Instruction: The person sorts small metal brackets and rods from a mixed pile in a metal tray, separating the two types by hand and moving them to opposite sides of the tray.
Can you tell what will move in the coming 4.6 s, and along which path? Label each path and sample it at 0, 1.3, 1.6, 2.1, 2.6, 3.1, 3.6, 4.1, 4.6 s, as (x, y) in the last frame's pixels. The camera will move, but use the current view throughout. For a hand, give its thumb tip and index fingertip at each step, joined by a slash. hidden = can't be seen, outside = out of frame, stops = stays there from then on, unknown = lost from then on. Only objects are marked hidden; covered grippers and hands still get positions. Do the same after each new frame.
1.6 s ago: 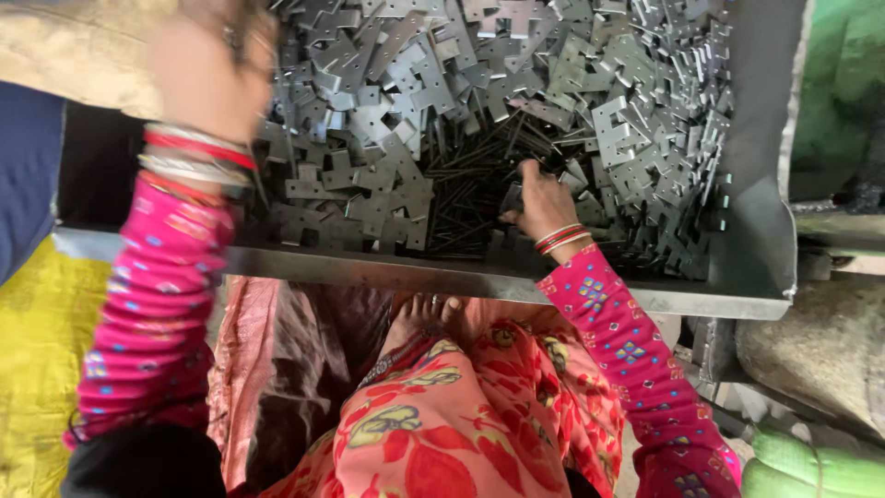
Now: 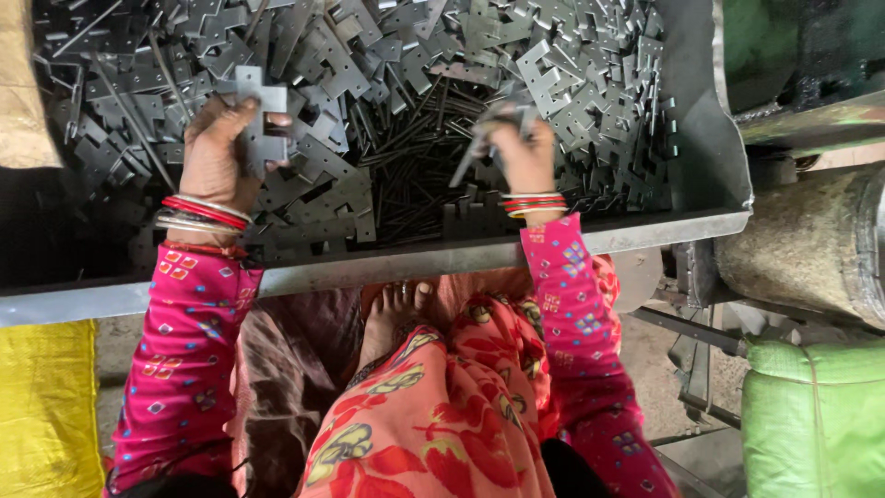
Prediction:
notched metal hinge plate: hidden (458, 201) (505, 153) (476, 141) (388, 152) (476, 164) hidden hidden hidden
notched metal hinge plate: hidden hidden hidden (338, 150) (306, 110) (370, 138) hidden hidden hidden
notched metal hinge plate: hidden hidden hidden hidden hidden hidden hidden (474, 157) (588, 145)
left hand: (247, 106)/(254, 96) (36, 48)/outside (311, 164)/(316, 145) (334, 156)/(324, 135) (303, 118)/(295, 111) (383, 156)/(371, 123) (68, 69)/(53, 17) (32, 35)/(2, 7) (346, 211)/(354, 181)
right hand: (491, 124)/(493, 114) (452, 198)/(452, 184) (555, 129)/(534, 124) (456, 146)/(453, 147) (403, 161)/(404, 149) (472, 144)/(444, 137) (479, 207)/(476, 186) (487, 150)/(487, 143) (639, 118)/(572, 109)

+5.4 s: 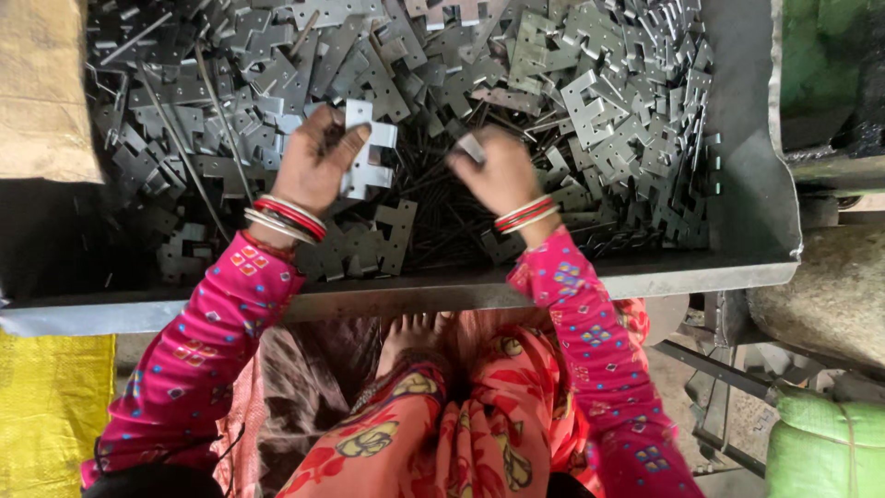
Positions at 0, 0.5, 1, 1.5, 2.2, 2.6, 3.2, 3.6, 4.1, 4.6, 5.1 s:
notched metal hinge plate: (467, 145) (501, 173) (399, 152) (406, 148) hidden hidden hidden hidden hidden hidden hidden
notched metal hinge plate: (366, 149) (383, 124) (385, 146) (392, 143) hidden hidden hidden hidden hidden hidden hidden
notched metal hinge plate: hidden hidden hidden (496, 154) (499, 173) (516, 160) (500, 172) (442, 222) (513, 186) (321, 93) hidden
notched metal hinge plate: hidden hidden hidden hidden hidden hidden hidden (352, 112) (371, 129) (307, 89) hidden
left hand: (364, 133)/(351, 138) (397, 145)/(385, 115) (387, 167)/(380, 148) (385, 170)/(381, 149) (38, 46)/(16, 13) (121, 68)/(103, 44) (350, 142)/(350, 125) (336, 112)/(345, 111) (363, 129)/(375, 119) (284, 140)/(279, 101) outside
right hand: (456, 162)/(464, 148) (491, 156)/(473, 144) (489, 220)/(502, 209) (536, 149)/(537, 152) (517, 167)/(513, 147) (537, 139)/(540, 128) (487, 194)/(485, 177) (457, 239)/(462, 222) (504, 174)/(473, 164) (501, 188)/(520, 175) (519, 194)/(526, 186)

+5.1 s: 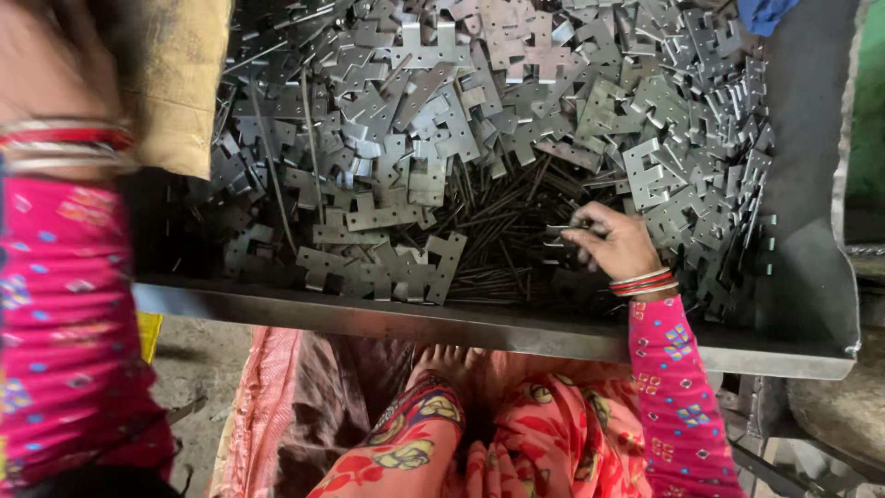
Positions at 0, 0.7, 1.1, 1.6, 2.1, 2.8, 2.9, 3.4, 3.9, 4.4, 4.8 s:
notched metal hinge plate: (571, 231) (642, 217) (488, 200) (605, 165) (495, 226) (505, 208) (505, 208) (505, 208) (502, 203) (500, 200) (508, 185)
notched metal hinge plate: (442, 266) (458, 225) (471, 191) (413, 148) (473, 198) (459, 201) (458, 202) (462, 198) (455, 176) hidden hidden
notched metal hinge plate: (642, 172) (642, 172) (642, 172) (642, 172) (642, 172) (654, 128) (655, 139) (604, 153) (520, 197) hidden hidden
left hand: (113, 14)/outside (459, 253)/(449, 221) (439, 172)/(450, 140) (405, 127)/(419, 131) (472, 206)/(466, 177) (468, 193)/(470, 193) (468, 194)/(471, 191) (472, 179)/(475, 188) (457, 172)/(464, 171) (172, 18)/outside (248, 71)/(243, 40)
right hand: (571, 229)/(578, 222) (656, 203)/(633, 188) (502, 211)/(499, 191) (559, 163)/(572, 160) (500, 181)/(491, 166) (634, 142)/(671, 124) (631, 146)/(664, 128) (610, 137)/(623, 137) (495, 197)/(514, 186) (488, 228)/(515, 197) (495, 209)/(502, 174)

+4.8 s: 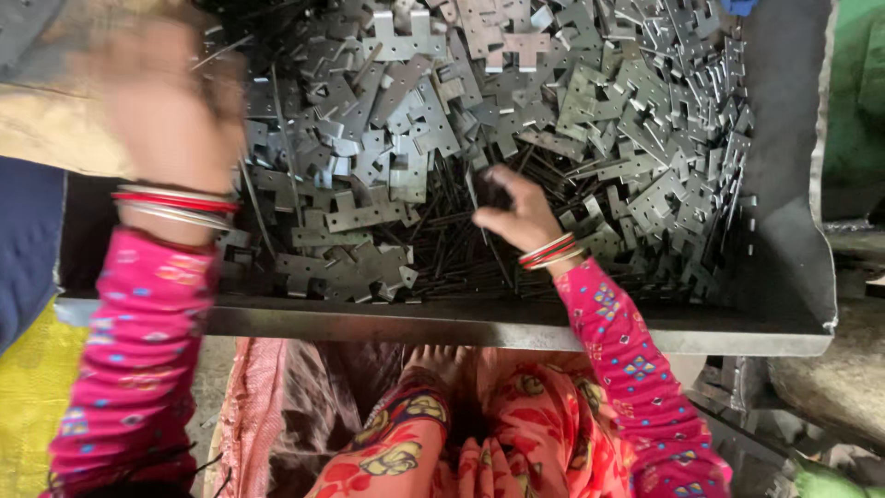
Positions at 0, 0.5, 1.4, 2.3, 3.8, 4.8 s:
notched metal hinge plate: (491, 191) (553, 167) (566, 182) (448, 186) (435, 179) hidden
notched metal hinge plate: hidden hidden (409, 91) (425, 177) (419, 173) hidden
left hand: (223, 93)/(216, 63) (401, 194)/(401, 186) (371, 110)/(367, 91) (425, 190)/(429, 165) (412, 183)/(416, 159) (236, 140)/(233, 121)
right hand: (480, 215)/(485, 180) (517, 184)/(523, 172) (565, 152)/(544, 145) (461, 205)/(477, 168) (488, 268)/(505, 260) (507, 236)/(522, 228)

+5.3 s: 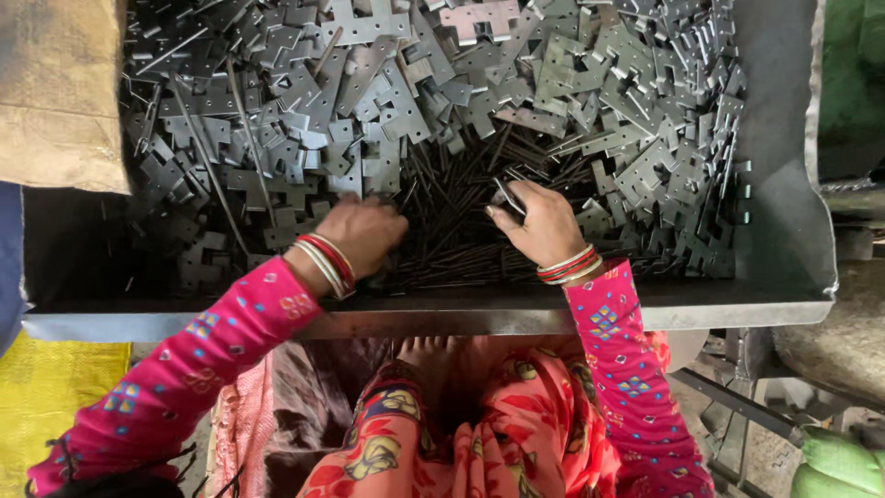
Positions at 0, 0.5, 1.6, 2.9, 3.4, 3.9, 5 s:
notched metal hinge plate: (510, 198) (553, 181) (422, 200) hidden hidden hidden hidden
notched metal hinge plate: hidden hidden hidden (579, 187) (644, 195) (488, 222) (567, 199)
notched metal hinge plate: hidden hidden hidden (418, 204) (435, 199) (446, 205) (409, 160)
left hand: (384, 250)/(391, 234) (397, 186)/(389, 173) (406, 204)/(409, 163) (130, 80)/(113, 64) (415, 212)/(415, 194) (427, 217)/(421, 202) (401, 156)/(409, 142)
right hand: (490, 211)/(504, 201) (518, 194)/(519, 189) (522, 238)/(525, 208) (596, 184)/(599, 184) (658, 181)/(633, 172) (505, 239)/(504, 217) (555, 181)/(535, 171)

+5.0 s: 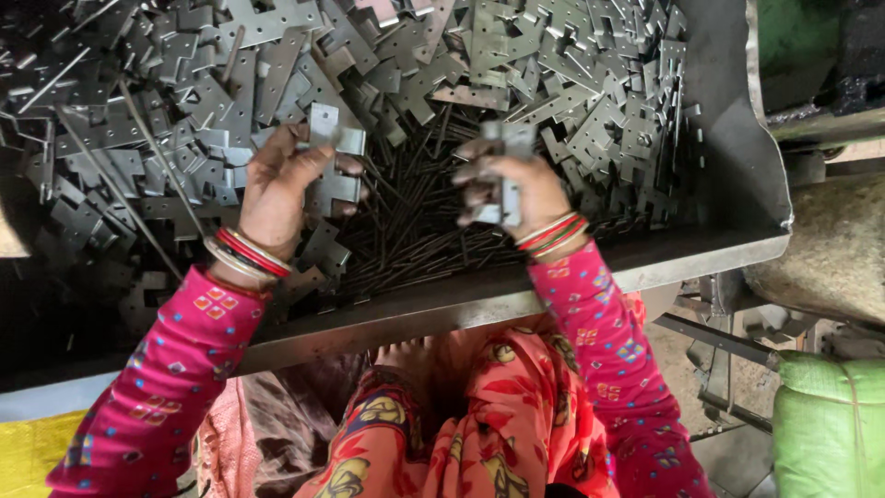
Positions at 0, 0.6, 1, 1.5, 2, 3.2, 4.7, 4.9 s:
notched metal hinge plate: (509, 173) (372, 170) (400, 184) hidden hidden hidden hidden hidden
notched metal hinge plate: (333, 158) (350, 165) (381, 179) hidden hidden hidden hidden hidden
notched metal hinge plate: hidden hidden hidden (506, 180) (588, 134) (541, 134) hidden hidden
notched metal hinge plate: hidden hidden hidden hidden hidden hidden (572, 127) (592, 120)
left hand: (324, 154)/(332, 138) (354, 186)/(357, 154) (374, 191)/(381, 162) outside (89, 123)/(56, 101) (284, 151)/(297, 131) outside (297, 155)/(294, 117)
right hand: (492, 156)/(472, 148) (457, 202)/(463, 179) (500, 184)/(506, 172) (525, 165)/(531, 164) (612, 126)/(597, 109) (571, 97)/(543, 103) (614, 105)/(617, 110) (655, 113)/(639, 105)

